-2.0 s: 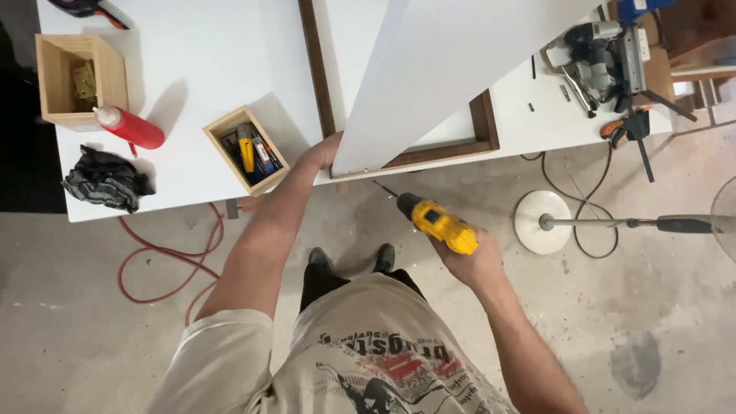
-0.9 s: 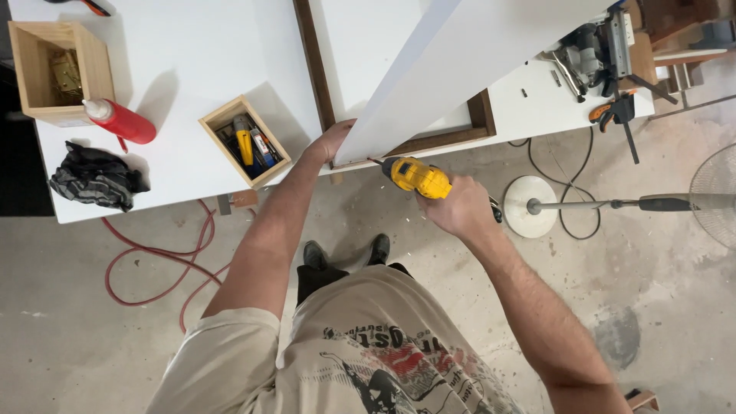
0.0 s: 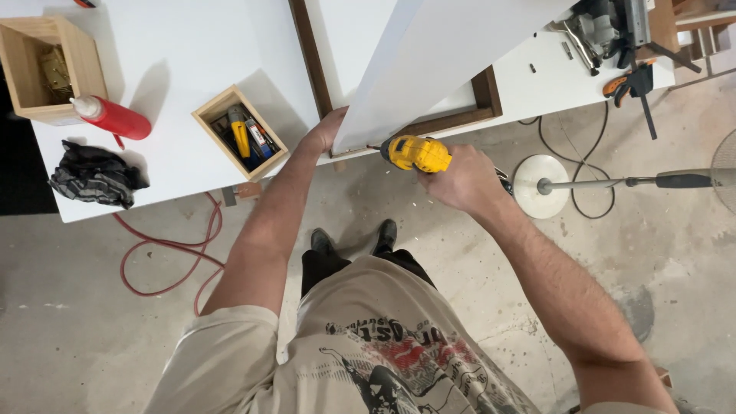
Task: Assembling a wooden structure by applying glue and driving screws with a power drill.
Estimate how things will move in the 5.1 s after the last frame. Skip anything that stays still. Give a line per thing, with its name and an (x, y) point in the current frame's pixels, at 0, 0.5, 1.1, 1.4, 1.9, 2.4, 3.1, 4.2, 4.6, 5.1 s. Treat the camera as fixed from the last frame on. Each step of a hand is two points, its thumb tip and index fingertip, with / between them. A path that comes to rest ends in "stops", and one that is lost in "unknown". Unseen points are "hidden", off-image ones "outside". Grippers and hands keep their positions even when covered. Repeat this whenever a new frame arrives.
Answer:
yellow and black cordless drill: (415, 153) (410, 150) (412, 151) (414, 153) (413, 154) (411, 156) (409, 169) (405, 165) (406, 167) (414, 221)
right hand: (422, 180)/(438, 169) (418, 175)/(429, 163) (423, 176)/(431, 160) (423, 173)/(431, 158) (420, 176)/(428, 158) (419, 179)/(425, 158) (421, 185)/(420, 167) (420, 185)/(418, 165) (423, 186)/(418, 165) (416, 237)/(422, 208)

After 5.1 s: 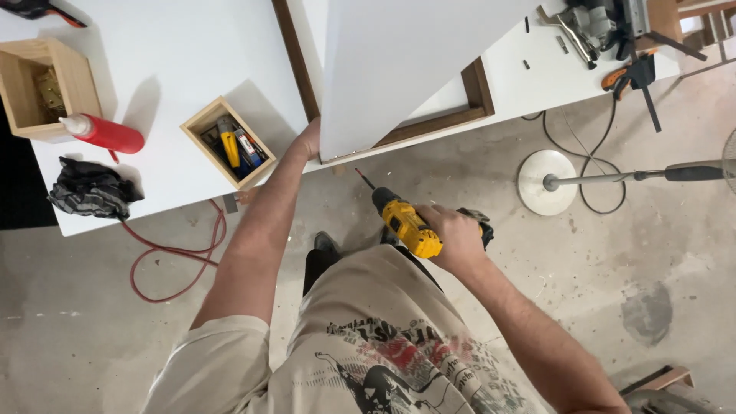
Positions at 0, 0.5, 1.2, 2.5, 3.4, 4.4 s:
yellow and black cordless drill: (408, 225) (411, 202) (402, 169) (400, 190) (419, 227) (418, 237)
left hand: (367, 117)/(370, 115) (356, 154)/(359, 152) (358, 117)/(364, 120) (359, 115)/(363, 116) (328, 106)/(330, 104) (380, 248)/(388, 216)
right hand: (411, 242)/(417, 212) (419, 220)/(419, 196) (418, 185)/(423, 178) (417, 200)/(413, 183) (424, 243)/(425, 216) (408, 254)/(408, 231)

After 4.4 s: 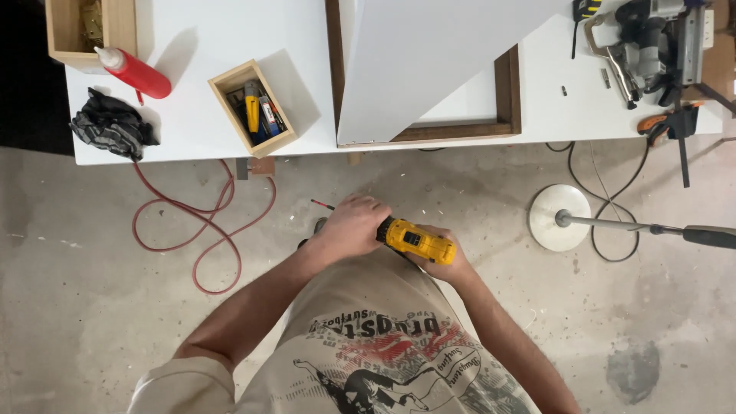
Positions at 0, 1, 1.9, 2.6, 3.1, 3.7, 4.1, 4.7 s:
yellow and black cordless drill: (415, 239) (417, 245) (431, 189) (414, 166) (417, 164) (421, 165) (420, 165) (420, 171)
left hand: (376, 242)/(390, 212) (380, 251)/(388, 231) (364, 103)/(375, 105) (374, 108)/(380, 125) stops
right hand: (402, 253)/(407, 231) (399, 257)/(402, 234) (426, 202)/(442, 195) (421, 191)/(432, 178) (420, 188)/(434, 179) (421, 188)/(435, 177) (423, 189)/(436, 164) (423, 194)/(434, 181)

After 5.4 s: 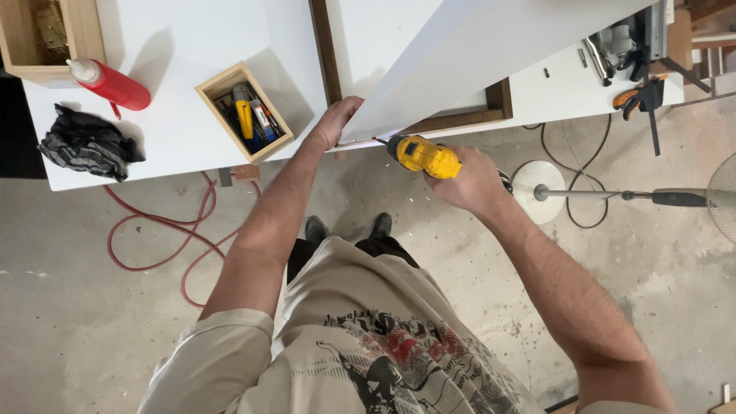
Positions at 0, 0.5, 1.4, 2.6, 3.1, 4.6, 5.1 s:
yellow and black cordless drill: (424, 156) (421, 155) (410, 169) (405, 173) (401, 158) stops
left hand: (361, 103)/(369, 111) (363, 103)/(371, 109) (361, 97)/(367, 105) (361, 99)/(368, 110) (357, 98)/(367, 107) (338, 137)/(337, 126) (339, 139)/(338, 129)
right hand: (428, 178)/(438, 163) (427, 178)/(436, 164) (426, 196)/(423, 175) (409, 197)/(422, 182) (407, 187)/(417, 167) (404, 182)/(413, 156) (410, 186)/(411, 155)

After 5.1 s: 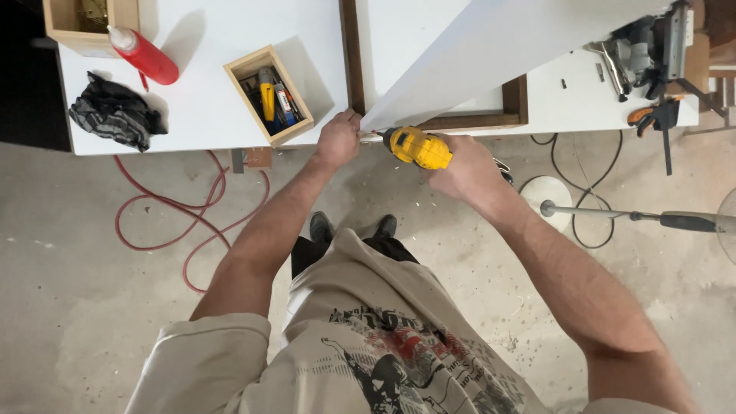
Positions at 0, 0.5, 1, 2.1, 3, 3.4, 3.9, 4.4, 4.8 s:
yellow and black cordless drill: (417, 147) (416, 150) (417, 151) (418, 154) (478, 239) (527, 229) (595, 111) (593, 93) (586, 98)
left hand: (358, 133)/(357, 123) (358, 133)/(358, 126) (359, 133)/(358, 126) (359, 133)/(361, 123) (344, 169)/(338, 166) (352, 163)/(348, 164) (363, 218)/(354, 223) (284, 229)/(276, 230) (349, 166)/(329, 176)
right hand: (427, 179)/(430, 149) (429, 182)/(431, 145) (430, 182)/(428, 149) (437, 181)/(428, 153) (452, 245)/(461, 247) (493, 227)/(495, 238) (564, 113)/(570, 109) (562, 101)/(571, 93) (483, 205)/(492, 197)

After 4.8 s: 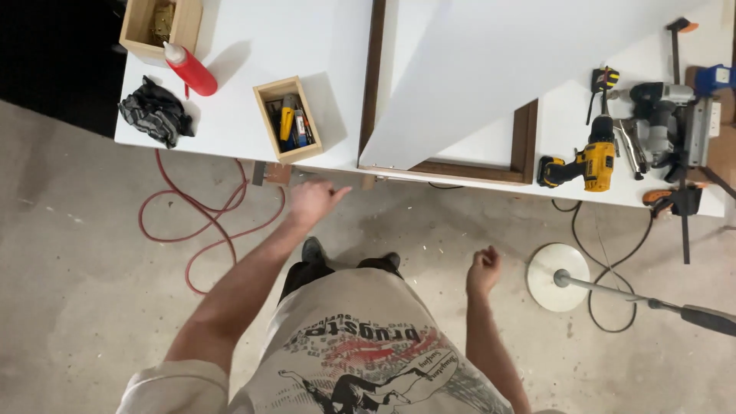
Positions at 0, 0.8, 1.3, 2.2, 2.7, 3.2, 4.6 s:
crumpled black and grey rag: (155, 113) (155, 113) (155, 113) (155, 113) (155, 113) (162, 130) (451, 124)
left hand: (347, 189)/(328, 196) (358, 182)/(346, 172) (334, 210)/(300, 158) (329, 202)/(337, 192) (228, 133)/(218, 136) (168, 130)/(161, 117) (366, 164)/(356, 138)
right hand: (479, 254)/(490, 248) (405, 253)/(412, 245) (334, 206)/(321, 199) (365, 187)/(336, 189) (334, 202)/(338, 210) (308, 185)/(314, 202) (442, 113)/(436, 106)

